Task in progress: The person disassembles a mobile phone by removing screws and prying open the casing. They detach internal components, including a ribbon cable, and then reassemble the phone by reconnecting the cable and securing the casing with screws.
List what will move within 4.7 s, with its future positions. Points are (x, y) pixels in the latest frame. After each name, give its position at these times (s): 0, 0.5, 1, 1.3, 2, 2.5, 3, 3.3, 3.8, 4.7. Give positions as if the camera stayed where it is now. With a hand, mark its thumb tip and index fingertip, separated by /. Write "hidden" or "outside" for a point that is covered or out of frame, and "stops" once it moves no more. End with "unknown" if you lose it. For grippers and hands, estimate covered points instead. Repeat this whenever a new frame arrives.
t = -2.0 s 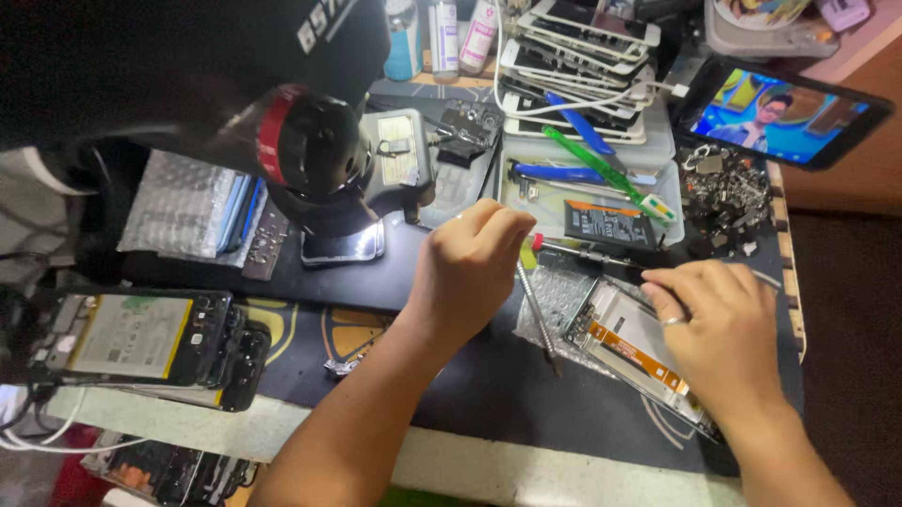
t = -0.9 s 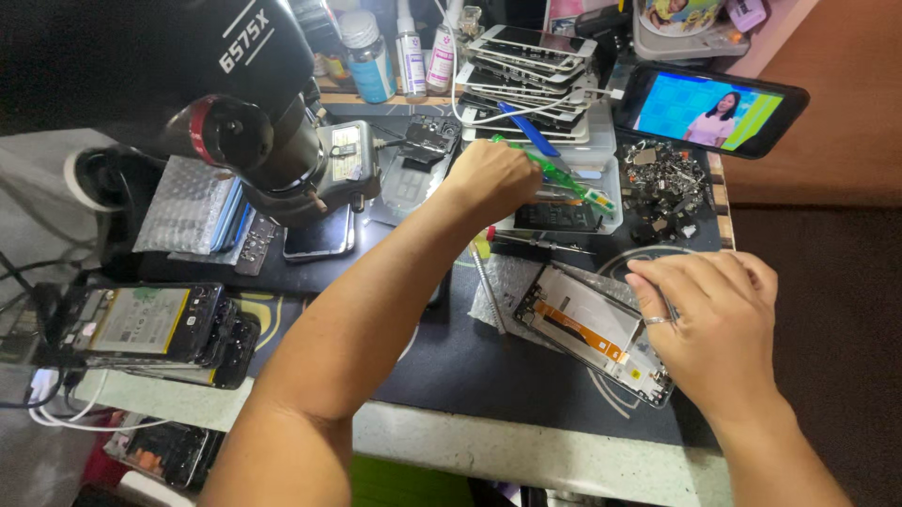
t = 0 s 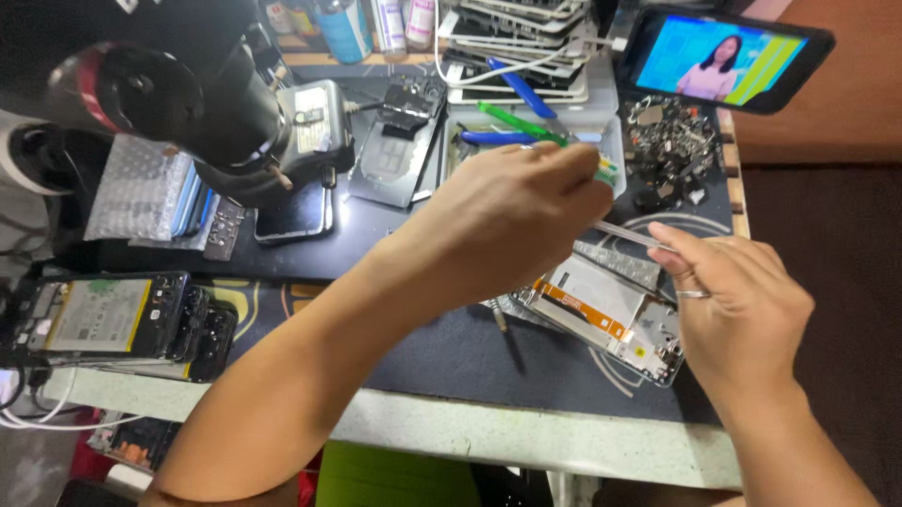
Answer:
opened phone chassis with orange ribbon cable: (606, 313) (606, 313) (581, 281) (578, 275) (582, 283) stops
flat metal pry tool: (620, 232) (452, 314) (475, 353) (479, 349) (487, 336) (494, 323) (496, 326) (497, 322) stops
left hand: (584, 218)/(589, 213) (520, 303)/(525, 286) (498, 317)/(503, 299) (503, 314)/(508, 294) (511, 301)/(516, 281) (517, 288)/(522, 272) (519, 289)/(526, 272) (520, 284)/(530, 268) (521, 291)/(528, 275) (525, 280)/(535, 264)
right hand: (658, 249)/(657, 233) (599, 297)/(579, 278) (547, 326)/(535, 257) (548, 327)/(535, 262) (552, 331)/(535, 267) (557, 331)/(539, 262) stops

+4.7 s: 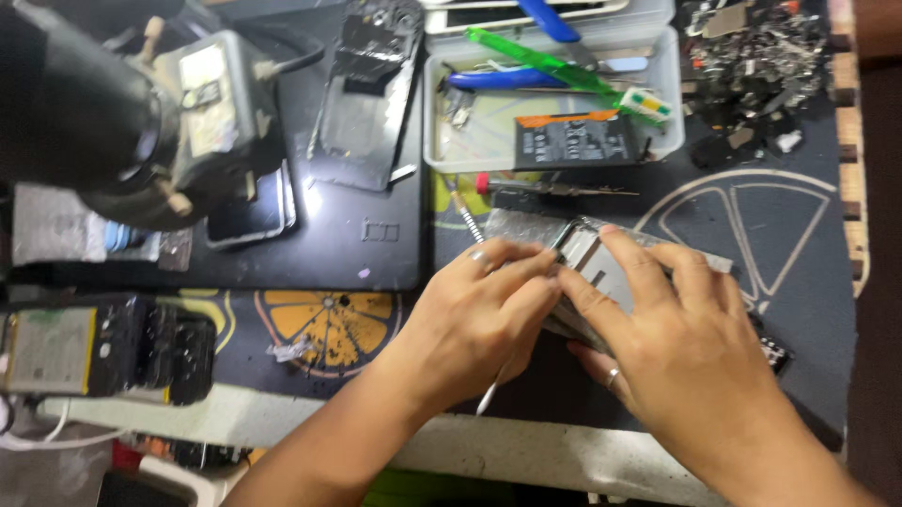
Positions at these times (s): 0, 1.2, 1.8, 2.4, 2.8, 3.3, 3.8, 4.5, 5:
opened phone chassis with orange ribbon cable: (620, 290) (630, 291) (628, 291) (632, 290) (640, 288) (642, 286) (648, 287) (698, 331) (683, 330)
flat metal pry tool: (507, 359) (518, 332) (508, 321) (531, 330) (513, 324) (511, 317) (513, 313) (508, 288) (463, 286)
left hand: (542, 304)/(555, 285) (555, 282)/(569, 268) (547, 276)/(560, 267) (553, 287)/(560, 273) (553, 276)/(561, 267) (547, 280)/(557, 272) (553, 286)/(570, 272) (541, 274)/(541, 271) (503, 260)/(512, 259)
right hand: (590, 361)/(567, 270) (583, 350)/(571, 274) (588, 353)/(573, 283) (587, 348)/(606, 304) (600, 355)/(583, 286) (617, 363)/(581, 291) (623, 360)/(589, 296) (629, 382)/(569, 332) (619, 392)/(560, 332)

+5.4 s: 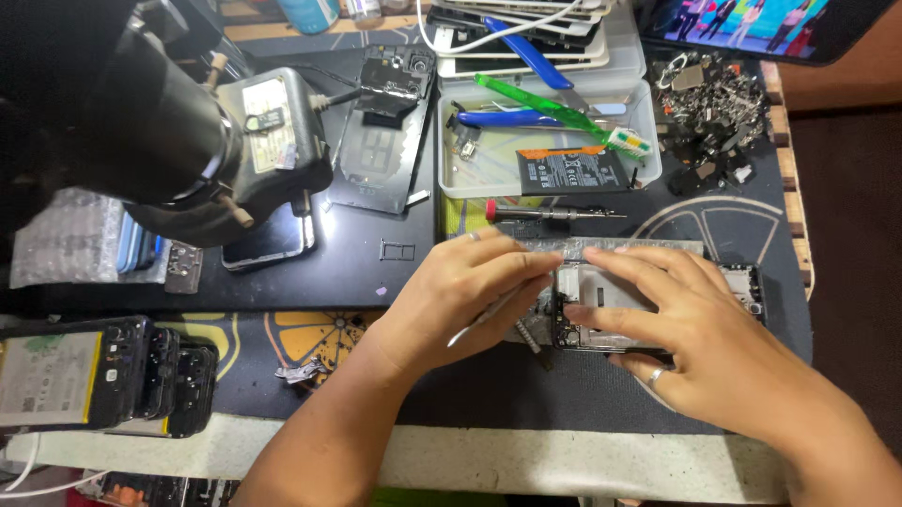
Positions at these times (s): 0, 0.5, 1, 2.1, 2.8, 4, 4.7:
opened phone chassis with orange ribbon cable: (645, 303) (641, 299) (638, 295) (640, 299) (644, 298) (629, 320) (611, 312)
flat metal pry tool: (496, 306) (497, 330) (499, 332) (505, 323) (483, 330) (473, 210) (482, 164)
left hand: (542, 285)/(558, 261) (538, 302)/(538, 287) (533, 300)/(532, 288) (544, 300)/(534, 293) (531, 288)/(519, 289) (483, 216)/(497, 185) (466, 201)/(457, 198)
right hand: (620, 369)/(565, 318) (616, 363)/(568, 310) (614, 360)/(565, 303) (621, 362)/(577, 317) (618, 363)/(573, 314) (591, 376)/(561, 309) (580, 380)/(592, 316)

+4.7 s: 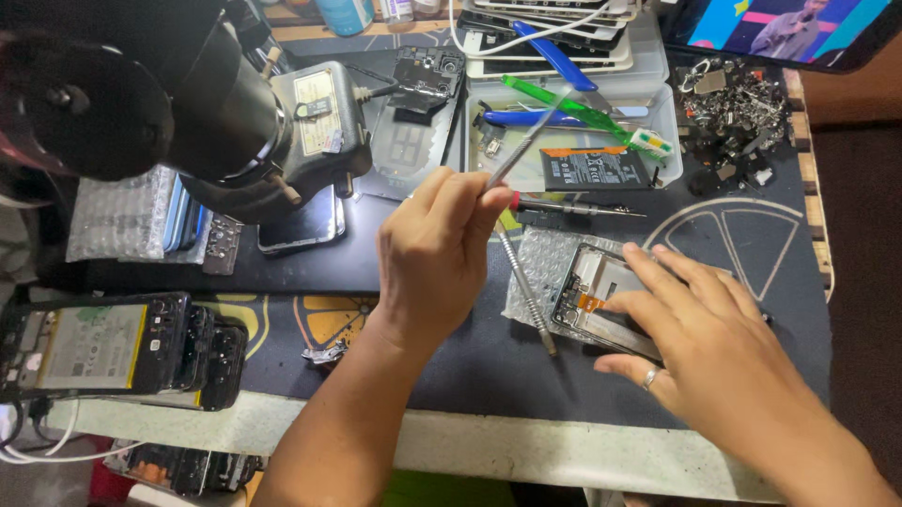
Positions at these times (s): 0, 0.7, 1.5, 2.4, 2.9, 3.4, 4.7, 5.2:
flat metal pry tool: (519, 152) (499, 163) (497, 173) stops
small black plastic speaker cover: (555, 221) (555, 221) (552, 221) (611, 267) (613, 292) (629, 292) (583, 245) (589, 278)
left hand: (502, 188)/(493, 185) (503, 207)/(500, 187) (513, 241)/(524, 221) (564, 273)/(567, 253) (610, 302)/(620, 269) (591, 282)/(592, 276) (556, 273)/(572, 257) (561, 313)/(585, 293)
right hand: (605, 368)/(616, 306) (620, 341)/(631, 315) (661, 306)/(655, 276) (672, 296)/(673, 261) (667, 306)/(670, 289) (687, 320)/(690, 289) (650, 356)/(610, 309) (620, 341)/(610, 304)

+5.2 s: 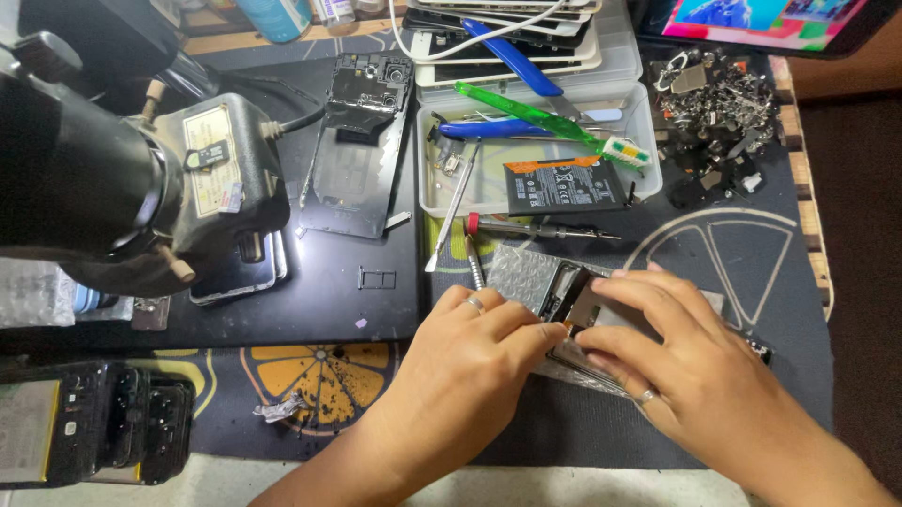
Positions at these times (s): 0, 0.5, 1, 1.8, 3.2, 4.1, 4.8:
opened phone chassis with orange ribbon cable: (627, 327) (626, 333) (627, 337) (628, 349) (635, 360) (646, 366) (648, 363)
small black plastic speaker cover: (568, 299) (559, 299) (561, 301) (559, 314) (559, 321) (557, 324) (561, 328)
left hand: (533, 355)/(560, 332) (527, 374)/(553, 338) (528, 381)/(550, 337) (542, 393)/(535, 360) (539, 378)/(539, 356) (555, 367)/(556, 343) (545, 370)/(539, 331)
right hand: (601, 374)/(590, 336) (595, 367)/(587, 315) (591, 379)/(584, 309) (587, 393)/(580, 319) (590, 421)/(575, 330) (601, 390)/(578, 337) (600, 378)/(577, 339)

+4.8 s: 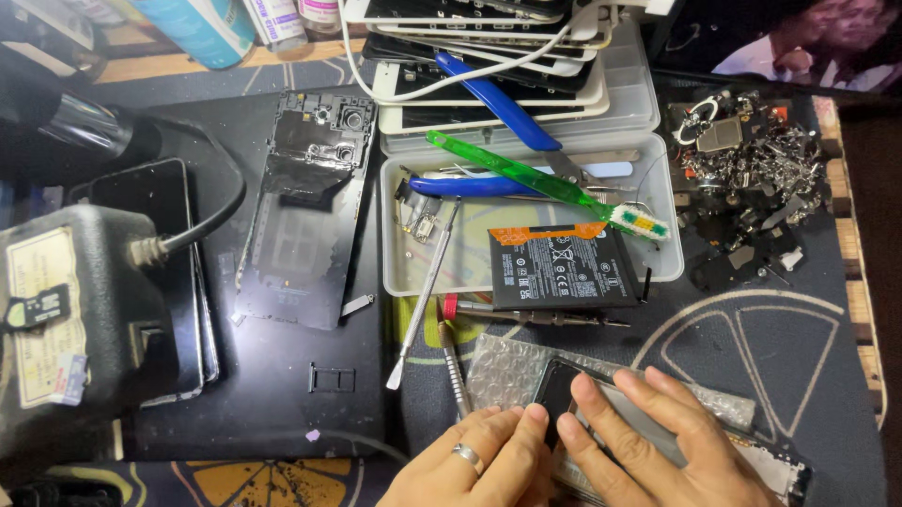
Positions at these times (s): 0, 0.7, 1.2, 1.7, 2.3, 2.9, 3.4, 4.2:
opened phone chassis with orange ribbon cable: (655, 448) (649, 439) (669, 435) (675, 441) (667, 506) outside (658, 506) outside
small black plastic speaker cover: (555, 400) (551, 393) (592, 385) (610, 384) (649, 419) (664, 416) (644, 390) (640, 443)
left hand: (536, 453)/(530, 409) (553, 486)/(539, 442) (530, 400)/(533, 378) (564, 437)/(596, 381) (589, 460)/(615, 413) (608, 449)/(631, 406) (582, 426)/(600, 385) (615, 490)/(611, 469)
right hand: (599, 464)/(574, 413) (590, 479)/(566, 421) (608, 462)/(617, 411) (592, 472)/(631, 416) (645, 442)/(658, 379) (645, 427)/(647, 395) (707, 398)/(676, 371) (653, 435)/(645, 412)

